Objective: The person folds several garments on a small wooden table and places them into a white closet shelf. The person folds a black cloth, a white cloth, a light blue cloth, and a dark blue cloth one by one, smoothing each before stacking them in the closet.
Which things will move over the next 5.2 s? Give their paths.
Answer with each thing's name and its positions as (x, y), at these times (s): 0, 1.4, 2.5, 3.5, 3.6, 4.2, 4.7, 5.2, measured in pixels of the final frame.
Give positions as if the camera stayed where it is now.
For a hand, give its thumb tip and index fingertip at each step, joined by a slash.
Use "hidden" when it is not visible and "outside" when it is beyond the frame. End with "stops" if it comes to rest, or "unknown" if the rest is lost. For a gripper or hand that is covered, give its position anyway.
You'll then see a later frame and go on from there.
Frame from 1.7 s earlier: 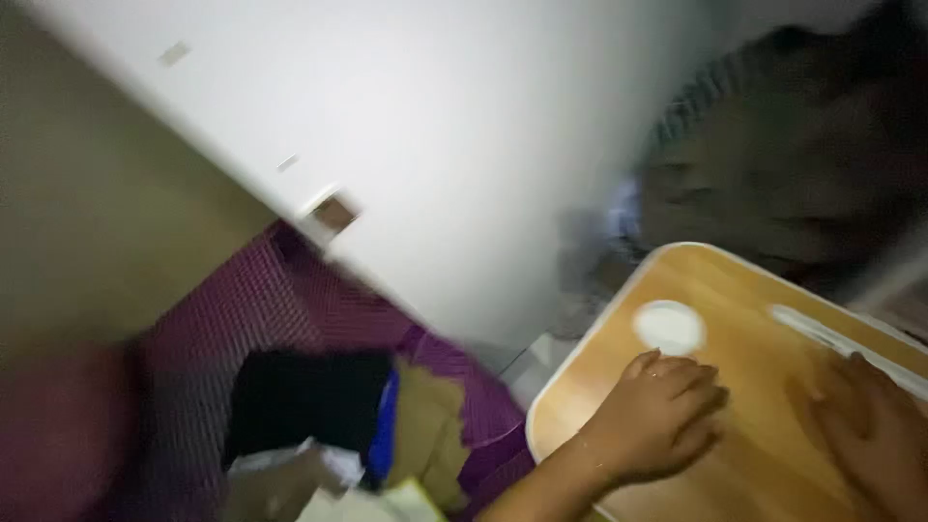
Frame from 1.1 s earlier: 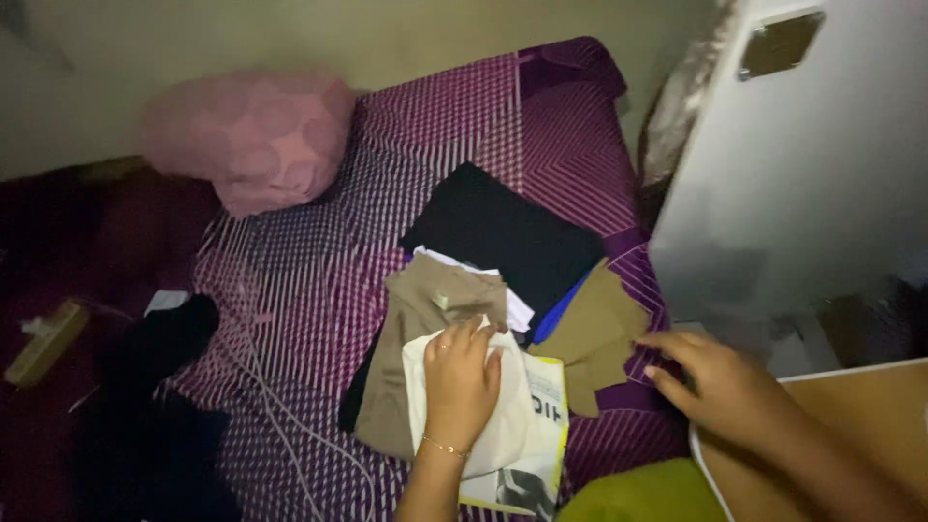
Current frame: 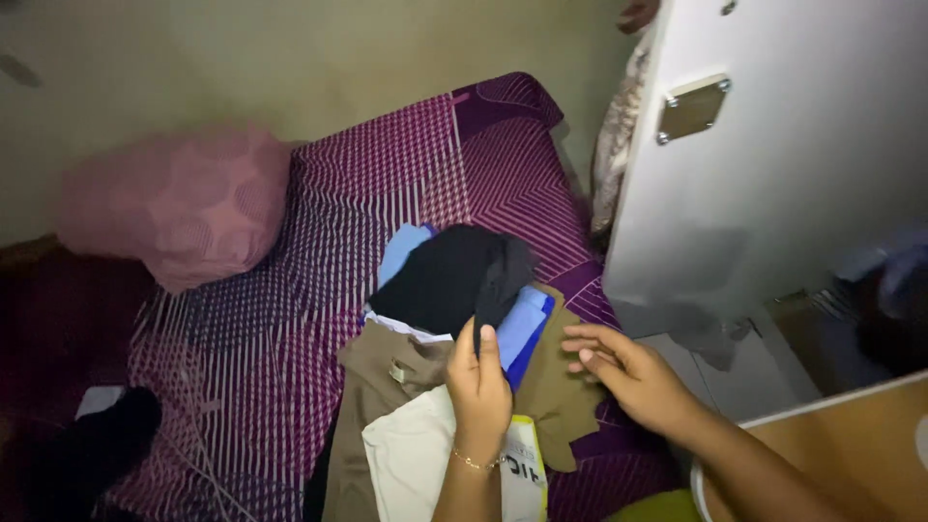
black cloth: (454, 280) outside outside outside outside outside outside outside
left hand: (485, 330)/(492, 307) outside outside outside outside outside outside outside
right hand: (583, 354)/(564, 333) outside outside outside outside outside outside outside

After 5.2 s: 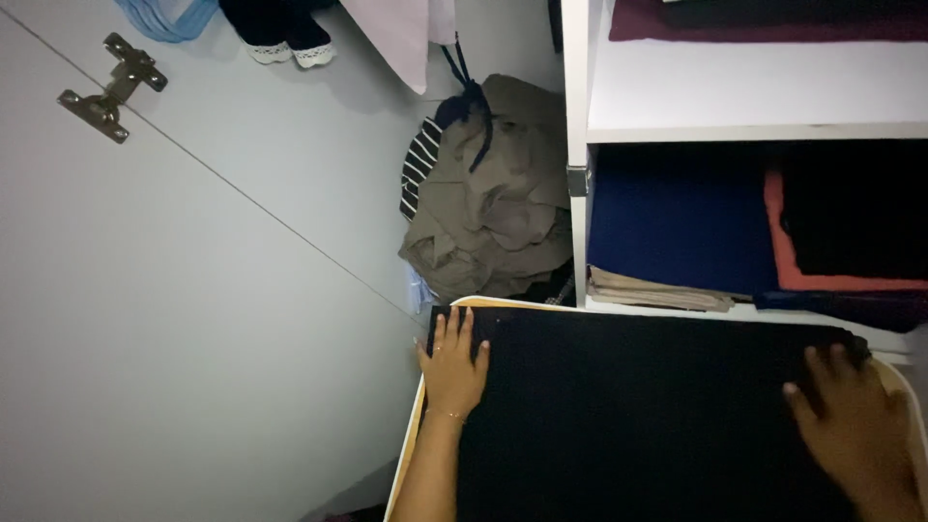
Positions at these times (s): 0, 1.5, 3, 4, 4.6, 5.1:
left hand: (486, 343)/(469, 310) (589, 457)/(597, 406) (578, 432)/(577, 378) (520, 396)/(502, 354) (486, 353)/(464, 323) (542, 421)/(537, 373)
right hand: (787, 384)/(814, 348) (682, 475)/(693, 420) (721, 454)/(725, 397) (771, 426)/(798, 383) (827, 404)/(863, 369) (744, 444)/(761, 397)

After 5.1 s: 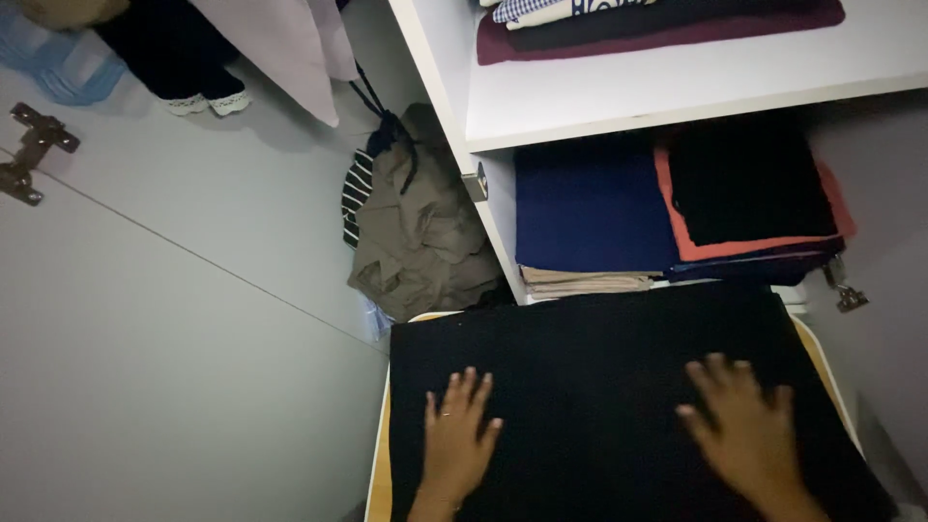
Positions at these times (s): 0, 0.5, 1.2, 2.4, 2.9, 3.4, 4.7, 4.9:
black cloth: (609, 418) (604, 415) (546, 412) (535, 414) (531, 411) (525, 415) (599, 432) (565, 423)
left hand: (499, 420)/(489, 375) (471, 415)/(459, 379) (470, 414)/(460, 377) (595, 329)/(562, 308) (539, 316)/(522, 300) (573, 422)/(566, 374) (509, 386)/(519, 381) (490, 385)/(498, 383)
right hand: (682, 409)/(691, 364) (774, 409)/(821, 393) (656, 386)/(648, 326) (579, 467)/(572, 443) (559, 477)/(548, 446) (628, 401)/(648, 362) (645, 407)/(633, 332) (520, 447)/(510, 364)

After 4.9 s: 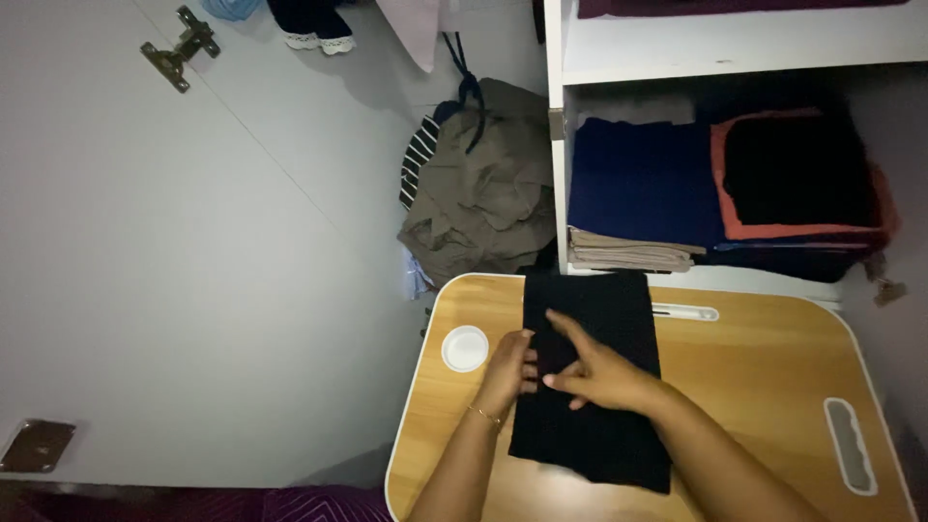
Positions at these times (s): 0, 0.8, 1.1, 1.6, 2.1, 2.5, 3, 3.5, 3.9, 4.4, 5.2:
black cloth: (592, 374) (581, 374) (591, 376) (651, 376) (645, 377) (648, 379) (634, 333) (636, 334) (628, 329) (639, 326) (678, 367)
left hand: (523, 333)/(528, 337) (523, 359)/(525, 324) (613, 425)/(607, 371) (612, 377)/(620, 344) (562, 344)/(549, 320) (567, 335)/(561, 323) (545, 408)/(542, 391) (612, 355)/(609, 316) (569, 345)/(553, 307) (626, 350)/(618, 298) (634, 378)/(615, 371)
right hand: (549, 383)/(547, 310) (599, 346)/(591, 328) (588, 356)/(576, 326) (616, 381)/(617, 339) (691, 341)/(688, 303) (700, 350)/(695, 331) (721, 410)/(729, 389) (610, 348)/(613, 309) (698, 325)/(726, 298) (625, 363)/(623, 319) (703, 402)/(723, 395)

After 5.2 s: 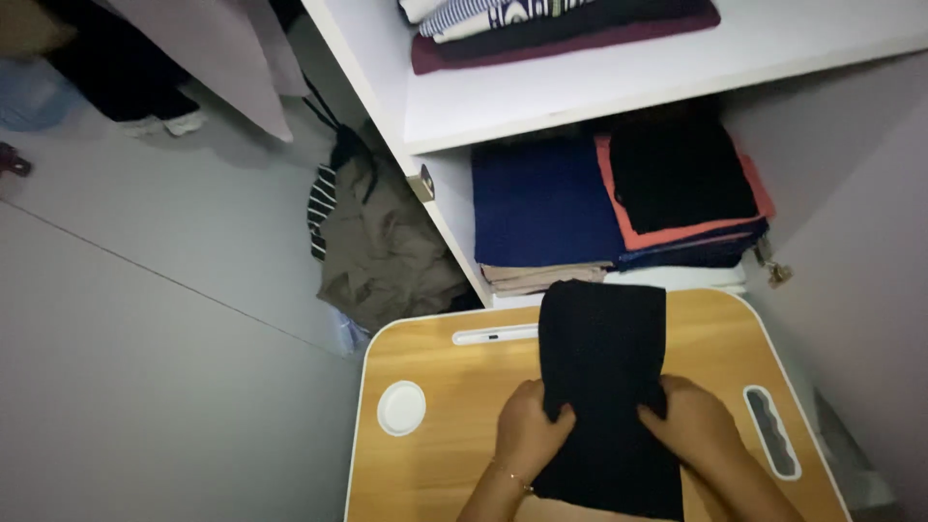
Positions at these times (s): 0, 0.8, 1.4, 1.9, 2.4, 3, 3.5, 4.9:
black cloth: (605, 391) (579, 211) (559, 220) (554, 218) (543, 211) (532, 206) stops
left hand: (569, 406)/(551, 400) (542, 169)/(545, 158) (504, 225)/(503, 223) (553, 228)/(538, 206) (544, 231)/(526, 211) (539, 319)/(551, 272) (482, 413)/(463, 380) outside
right hand: (640, 410)/(658, 398) (609, 197)/(616, 169) (583, 210)/(600, 206) (552, 181)/(573, 180) (544, 236)/(547, 207) (586, 335)/(587, 300) (591, 329)/(588, 303) outside

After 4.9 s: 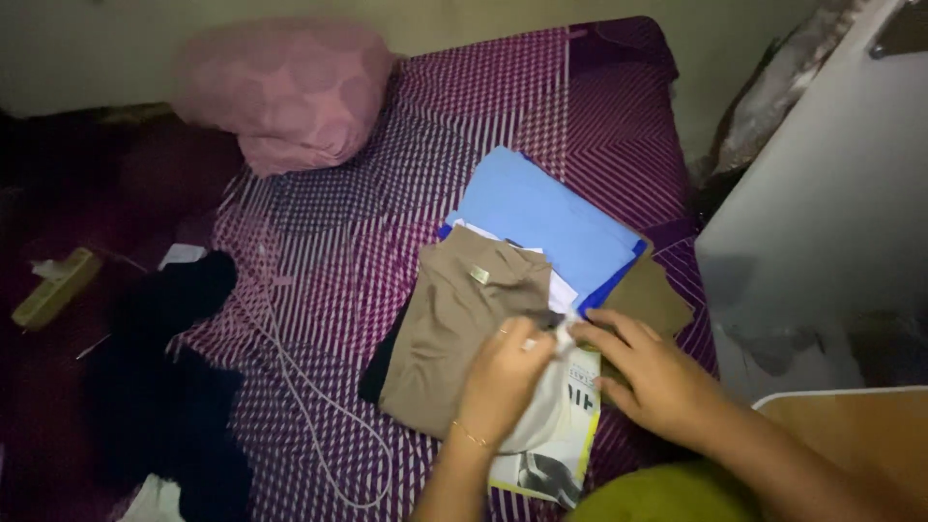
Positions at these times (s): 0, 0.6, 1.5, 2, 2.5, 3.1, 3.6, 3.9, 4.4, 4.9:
white cloth: (534, 389) (802, 369) outside outside outside outside outside stops
left hand: (548, 352)/(539, 351) (735, 322)/(765, 322) outside outside outside outside outside outside outside outside
right hand: (600, 384)/(574, 328) (814, 372)/(787, 331) outside outside outside outside outside outside outside outside

